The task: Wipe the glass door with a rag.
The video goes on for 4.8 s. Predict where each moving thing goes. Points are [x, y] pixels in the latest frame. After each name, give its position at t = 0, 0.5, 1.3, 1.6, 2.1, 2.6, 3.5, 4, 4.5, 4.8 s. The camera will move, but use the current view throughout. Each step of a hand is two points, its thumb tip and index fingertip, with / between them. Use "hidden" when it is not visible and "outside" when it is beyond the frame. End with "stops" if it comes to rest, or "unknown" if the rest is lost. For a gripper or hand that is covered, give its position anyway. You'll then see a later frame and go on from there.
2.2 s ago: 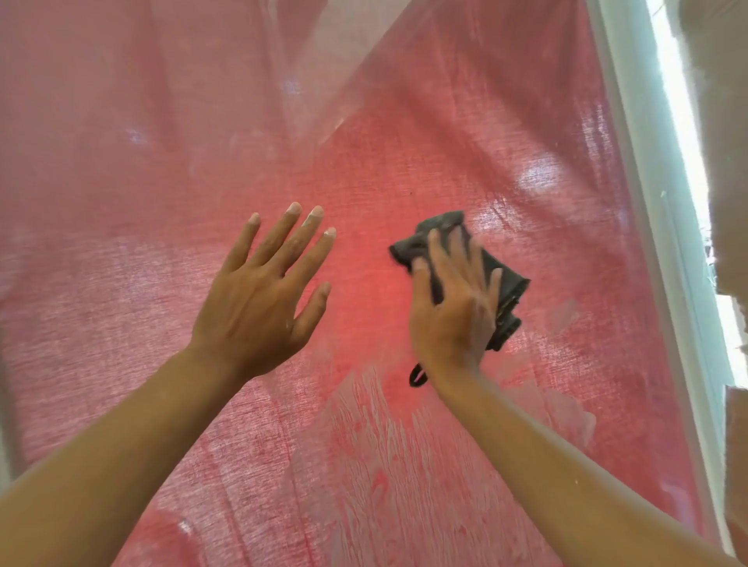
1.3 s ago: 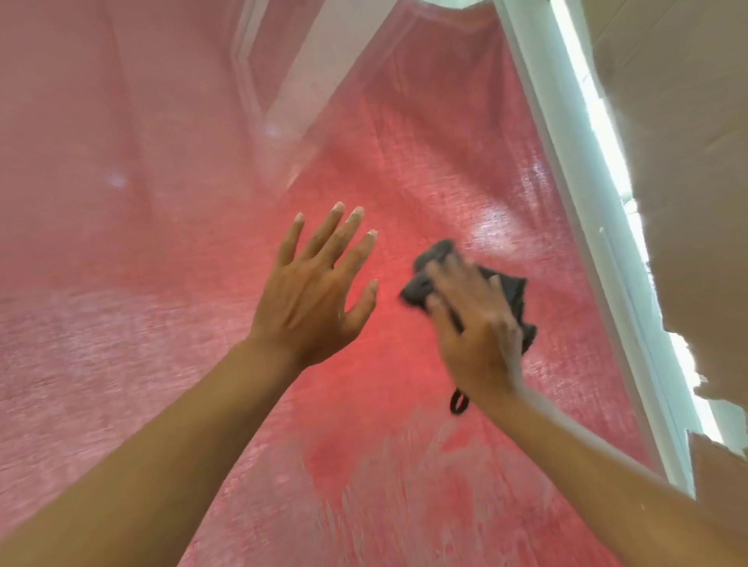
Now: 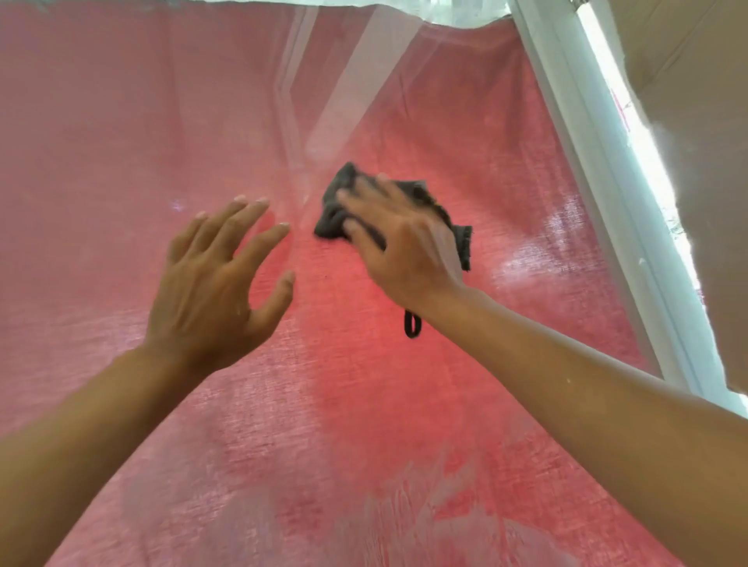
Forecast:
dark grey rag: [388, 217] [374, 165] [319, 171] [307, 183] [288, 194] [296, 201] [294, 205] [326, 204] [260, 270] [274, 197]
left hand: [287, 270]/[278, 225] [248, 268]/[235, 212] [223, 270]/[212, 220] [220, 273]/[209, 223] [218, 273]/[210, 223] [188, 280]/[180, 225] [187, 285]/[177, 229] [186, 286]/[176, 230] [182, 296]/[175, 241] [158, 288]/[150, 233]
right hand: [352, 221]/[345, 189] [331, 145]/[339, 114] [282, 186]/[279, 156] [313, 210]/[298, 160] [269, 196]/[261, 172] [235, 180]/[255, 151] [250, 222]/[246, 207] [264, 198]/[282, 159] [216, 298]/[206, 262] [215, 193]/[234, 173]

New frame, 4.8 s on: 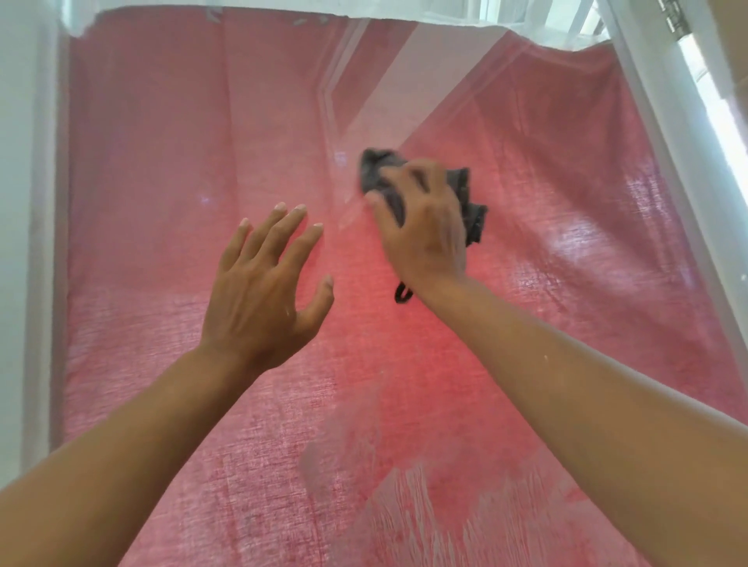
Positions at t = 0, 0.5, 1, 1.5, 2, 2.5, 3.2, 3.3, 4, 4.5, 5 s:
dark grey rag: [421, 199] [378, 204] [410, 161] [437, 260] [396, 414] [420, 364] [355, 385] [353, 351] [327, 437] [309, 371] [389, 396]
left hand: [326, 276]/[311, 225] [308, 259]/[294, 210] [310, 260]/[295, 211] [323, 334]/[314, 282] [279, 446]/[286, 391] [262, 453]/[270, 391] [237, 463]/[237, 397] [235, 460]/[236, 396] [234, 463]/[233, 400] [230, 464]/[211, 398] [246, 480]/[238, 412]
right hand: [372, 192]/[382, 175] [349, 223]/[340, 202] [378, 153]/[378, 133] [393, 258]/[396, 233] [359, 430]/[352, 397] [380, 364]/[379, 333] [316, 399]/[309, 369] [313, 354]/[312, 326] [289, 465]/[276, 434] [274, 392]/[264, 364] [352, 399]/[350, 366]

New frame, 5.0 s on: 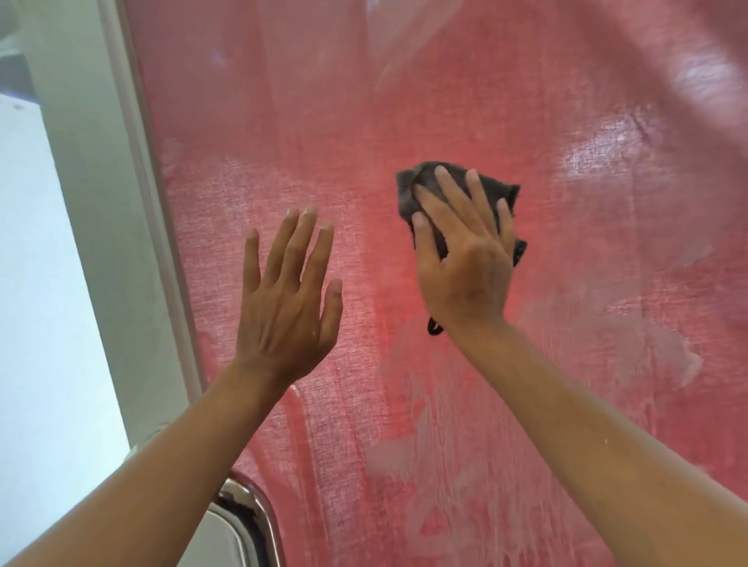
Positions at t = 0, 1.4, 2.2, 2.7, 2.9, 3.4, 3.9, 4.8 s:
dark grey rag: [457, 212] [442, 329] [537, 288] [595, 301] [581, 333] [658, 271] [711, 242] [699, 208]
left hand: [329, 275]/[318, 221] [363, 303]/[370, 252] [373, 305]/[374, 255] [476, 272]/[483, 224] [488, 273]/[493, 224] [492, 275]/[493, 225] [570, 233]/[573, 185] [620, 199]/[620, 150]
right hand: [422, 213]/[420, 184] [410, 345]/[398, 326] [507, 286]/[511, 261] [564, 302]/[567, 277] [559, 339]/[552, 316] [633, 272]/[627, 252] [678, 239]/[679, 220] [668, 208]/[659, 186]

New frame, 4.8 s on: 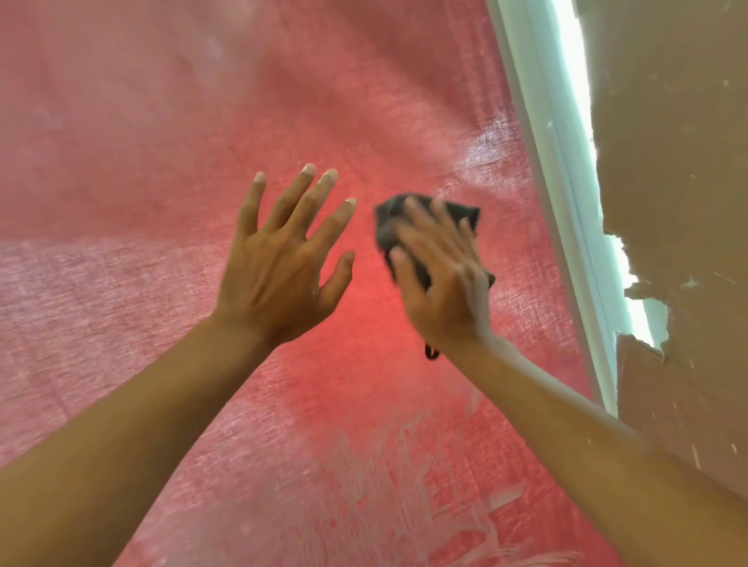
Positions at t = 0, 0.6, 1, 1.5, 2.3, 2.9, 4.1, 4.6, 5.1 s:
dark grey rag: [428, 238] [471, 179] [437, 180] [392, 155] [429, 162] [446, 150] [405, 155] [381, 96] [432, 173]
left hand: [346, 244]/[338, 193] [355, 233]/[348, 179] [340, 199]/[328, 148] [328, 196]/[315, 140] [328, 197]/[316, 145] [327, 198]/[314, 147] [317, 172]/[303, 124] [313, 156]/[297, 95] [321, 239]/[308, 178]
right hand: [399, 244]/[394, 221] [440, 175]/[450, 150] [402, 176]/[418, 183] [368, 166]/[361, 145] [405, 161]/[399, 141] [413, 145]/[418, 121] [376, 161]/[370, 134] [353, 103]/[346, 72] [399, 172]/[402, 150]

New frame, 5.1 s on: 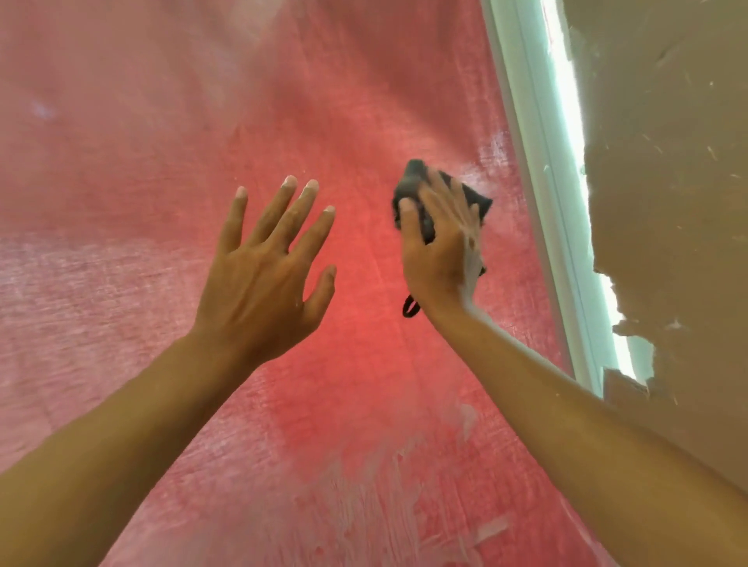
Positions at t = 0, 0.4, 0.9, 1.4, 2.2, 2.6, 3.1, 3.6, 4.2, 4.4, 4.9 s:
dark grey rag: [437, 206] [442, 269] [418, 322] [427, 356] [472, 399] [477, 397] [507, 387] [491, 382] [385, 457] [430, 406] [381, 394]
left hand: [328, 262]/[319, 202] [336, 308]/[334, 258] [339, 319]/[339, 266] [350, 335]/[353, 281] [368, 390]/[371, 337] [368, 389]/[369, 337] [368, 390]/[368, 339] [367, 392]/[369, 341] [288, 450]/[296, 396] [281, 453]/[290, 400] [280, 454]/[290, 401]
right hand: [406, 202]/[410, 182] [408, 268]/[414, 244] [390, 325]/[391, 302] [398, 363]/[402, 332] [449, 399]/[455, 375] [454, 397]/[458, 375] [485, 380]/[495, 362] [469, 375]/[482, 353] [356, 470]/[354, 445] [402, 404]/[411, 381] [353, 398]/[357, 368]

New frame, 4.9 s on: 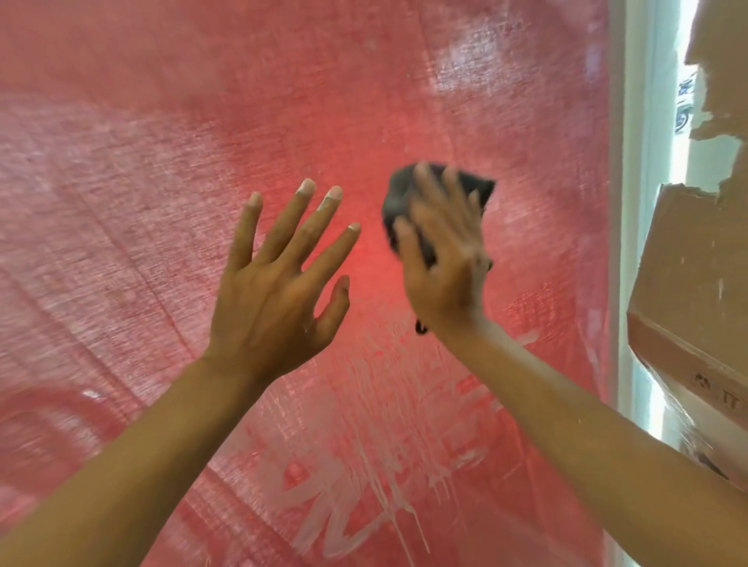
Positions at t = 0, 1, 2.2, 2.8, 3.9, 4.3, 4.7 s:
dark grey rag: [435, 210] [434, 23] outside outside outside outside outside
left hand: [339, 267]/[342, 218] [322, 191]/[303, 131] outside outside outside outside outside
right hand: [406, 215]/[407, 186] [406, 33]/outside outside outside outside outside outside

